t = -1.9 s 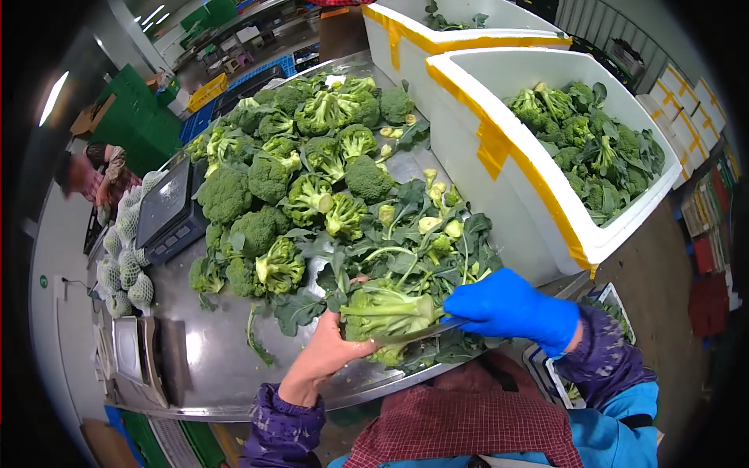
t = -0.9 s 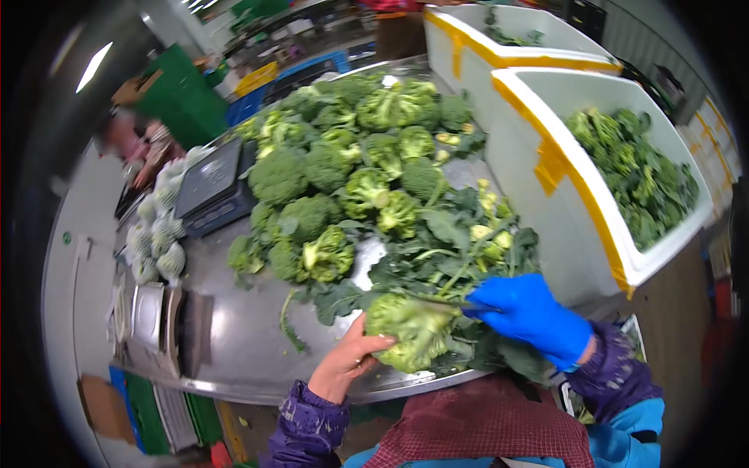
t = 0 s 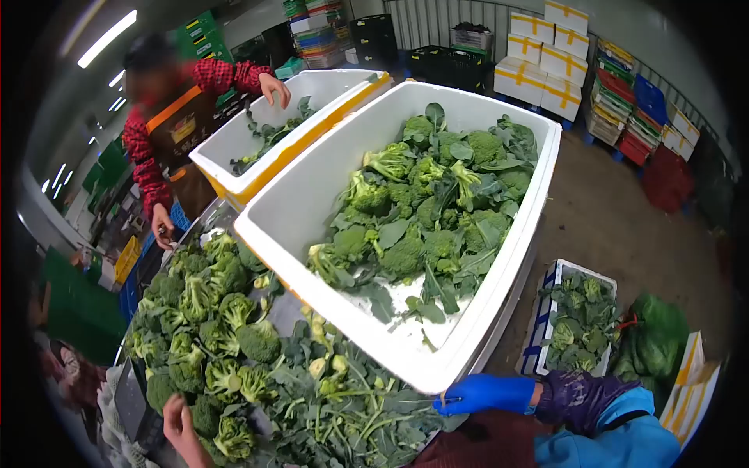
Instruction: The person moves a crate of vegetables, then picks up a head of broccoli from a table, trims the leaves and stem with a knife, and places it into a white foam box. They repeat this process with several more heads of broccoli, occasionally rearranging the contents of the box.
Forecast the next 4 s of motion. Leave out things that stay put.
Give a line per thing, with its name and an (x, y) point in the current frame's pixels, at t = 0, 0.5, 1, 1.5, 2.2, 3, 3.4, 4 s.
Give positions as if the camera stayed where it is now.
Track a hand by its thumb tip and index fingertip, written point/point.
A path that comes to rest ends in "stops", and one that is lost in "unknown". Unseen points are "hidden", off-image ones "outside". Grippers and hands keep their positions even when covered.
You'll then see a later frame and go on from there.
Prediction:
curved knife with wooden handle: (445, 400) hidden hidden hidden (353, 417) (331, 407) (330, 452) (320, 435)
broccoli head: (404, 254) (404, 254) (393, 244) (387, 202) (279, 384) (299, 419) (302, 432) (318, 446)
left hand: (188, 413)/(176, 399) (408, 230)/(424, 204) (404, 250)/(417, 239) (390, 214)/(387, 176) (239, 411)/(243, 393) (286, 467)/(264, 432) (272, 451)/(291, 430) (309, 460)/(300, 442)
right hand: (438, 412)/(432, 403) (459, 387)/(449, 379) (483, 366)/(480, 370) (473, 382)/(464, 377) (346, 430)/(338, 410) (321, 422)/(327, 417) (330, 455)/(300, 448) (337, 427)/(314, 414)

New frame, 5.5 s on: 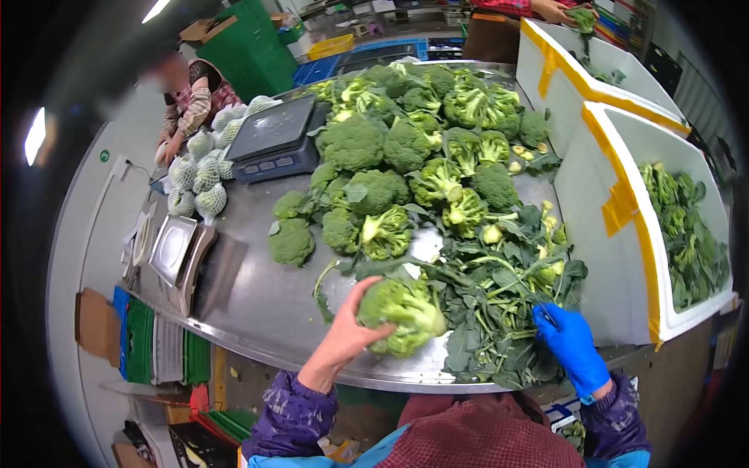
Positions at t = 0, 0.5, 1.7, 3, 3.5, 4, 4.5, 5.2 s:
curved knife with wooden handle: (543, 312) (553, 334) hidden hidden (603, 375) (594, 306) (576, 295) (597, 280)
broccoli head: (400, 316) (304, 205) stops
leafy broccoli head: (664, 184) (664, 184) (664, 184) (673, 185) (694, 161) (529, 259) (514, 299) (540, 288)
left hand: (394, 328)/(382, 280) (274, 234)/(261, 225) (676, 159)/(673, 159) (663, 185)/(664, 172) (680, 156)/(675, 138) (516, 297)/(507, 265) (502, 318)/(485, 265) (526, 337)/(512, 264)
right hand: (537, 319)/(539, 315) (548, 346)/(544, 344) (619, 358)/(616, 340) unknown

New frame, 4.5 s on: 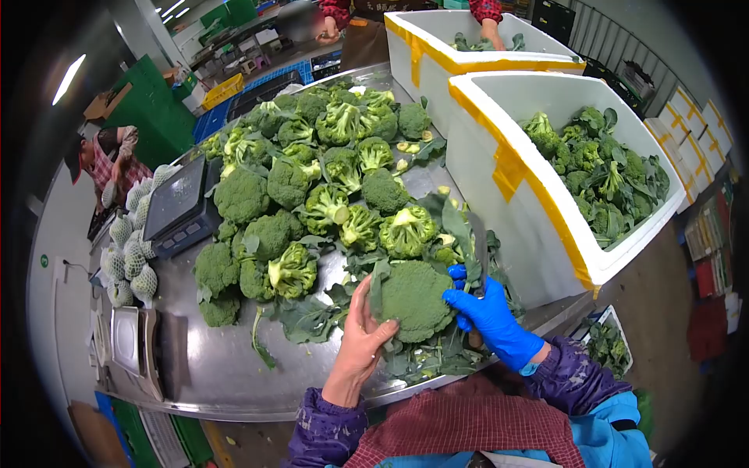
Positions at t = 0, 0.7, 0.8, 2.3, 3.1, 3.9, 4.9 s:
curved knife with wooden handle: (480, 275) (489, 258) (459, 286) hidden hidden (445, 263) (489, 268)
leafy broccoli head: (413, 301) (429, 285) (435, 296) hidden (419, 341) (383, 298) (249, 264)
left hand: (401, 324)/(375, 277) (433, 334)/(393, 271) (448, 336)/(414, 263) (433, 322)/(434, 294) (417, 352)/(412, 311) (363, 306)/(400, 294) (214, 268)/(239, 255)
right hand: (447, 296)/(451, 277) (460, 282)/(457, 278) (438, 305)/(438, 299) (505, 306)/(498, 274) (480, 299)/(484, 296) (427, 288)/(429, 263) (474, 286)/(473, 266)

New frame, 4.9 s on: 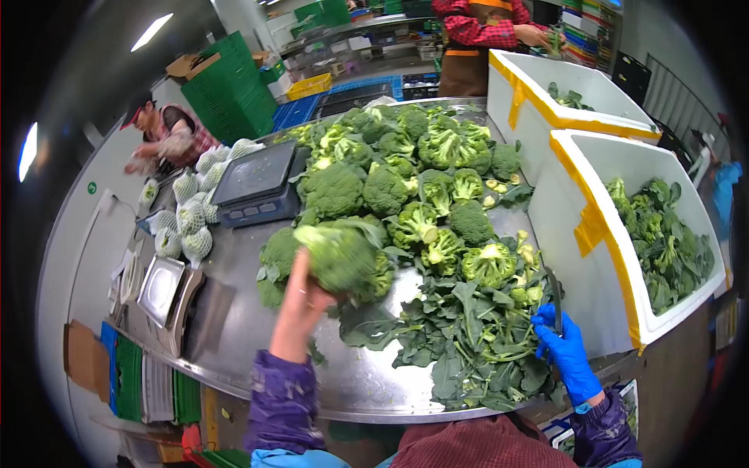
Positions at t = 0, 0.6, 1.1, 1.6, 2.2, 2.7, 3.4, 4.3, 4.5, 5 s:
curved knife with wooden handle: (558, 314) (572, 378) hidden hidden hidden hidden (598, 383) (598, 384) (584, 387) (586, 380)
leafy broccoli head: (339, 257) (319, 229) stops
long-stemmed broccoli head: hidden (657, 237) (657, 237) (657, 237) (663, 235) (675, 234) (686, 239) (693, 234) (678, 201) (483, 297)
left hand: (308, 251)/(331, 246) (305, 220)/(292, 192) (585, 159)/(583, 154) (659, 246)/(661, 237) (671, 246)/(673, 235) (685, 255)/(685, 245) (681, 236)/(680, 219) (696, 225)/(691, 216) (676, 186)/(672, 184) (476, 340)/(480, 329)
right hand: (543, 327)/(544, 309) (565, 376)/(562, 369) (580, 387)/(577, 380) (608, 378)/(599, 371) (606, 377)/(600, 365) (602, 384)/(596, 376) (600, 387)/(596, 379) (599, 389)/(597, 381) (583, 396)/(581, 386) (577, 375)/(555, 388)

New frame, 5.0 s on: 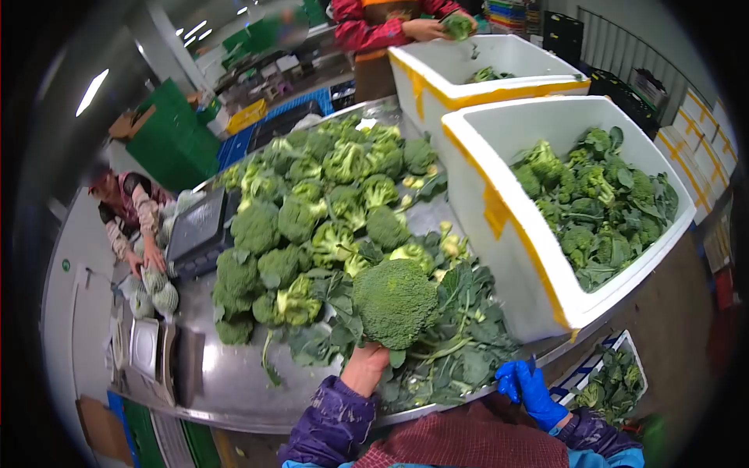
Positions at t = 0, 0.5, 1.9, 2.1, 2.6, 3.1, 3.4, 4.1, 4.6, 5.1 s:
curved knife with wooden handle: (531, 366) (436, 328) (467, 343) (436, 376) (421, 339) (433, 339) (439, 327) (424, 351) (473, 359) (510, 363)
long-stemmed broccoli head: (394, 303) (399, 334) (387, 337) (387, 337) (402, 352) (386, 358) (391, 357) (395, 346) (411, 347) (355, 216)
left hand: (391, 346)/(396, 334) (379, 345)/(386, 328) (378, 342)/(381, 329) (380, 344)/(382, 331) (397, 364)/(393, 343) (393, 379)/(374, 346) (391, 375)/(370, 337) (395, 368)/(367, 323) (407, 369)/(393, 322) (324, 237)/(332, 230)
right hand: (517, 363)/(498, 378) (407, 339)/(411, 322) (430, 348)/(425, 331) (434, 382)/(422, 385) (439, 342)/(433, 324) (447, 348)/(443, 338) (419, 350)/(417, 319) (416, 360)/(424, 329) (432, 315)/(434, 314) (498, 366)/(493, 354)

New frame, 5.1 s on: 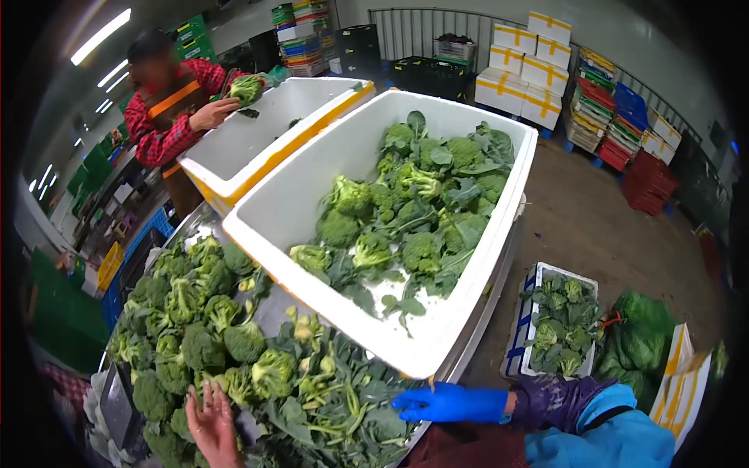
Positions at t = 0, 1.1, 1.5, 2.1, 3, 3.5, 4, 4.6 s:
curved knife with wooden handle: (415, 405) hidden hidden hidden hidden (236, 359) (288, 371) (318, 449)
large leafy broccoli head: (415, 184) (419, 173) (422, 175) (419, 155) (263, 407) (295, 446) (288, 455) (321, 458)
left hand: (184, 396)/(191, 382) (416, 176)/(423, 170) (421, 176)/(424, 173) (398, 160)/(398, 148) (249, 431)/(258, 411) outside/(303, 448) outside/(268, 448) outside/(301, 457)
right hand: (402, 418)/(395, 404) (480, 342)/(475, 345) (482, 339)/(476, 342) (473, 351)/(457, 347) (383, 449)/(361, 424) (250, 390)/(241, 374) (296, 394)/(283, 375) (333, 432)/(303, 417)

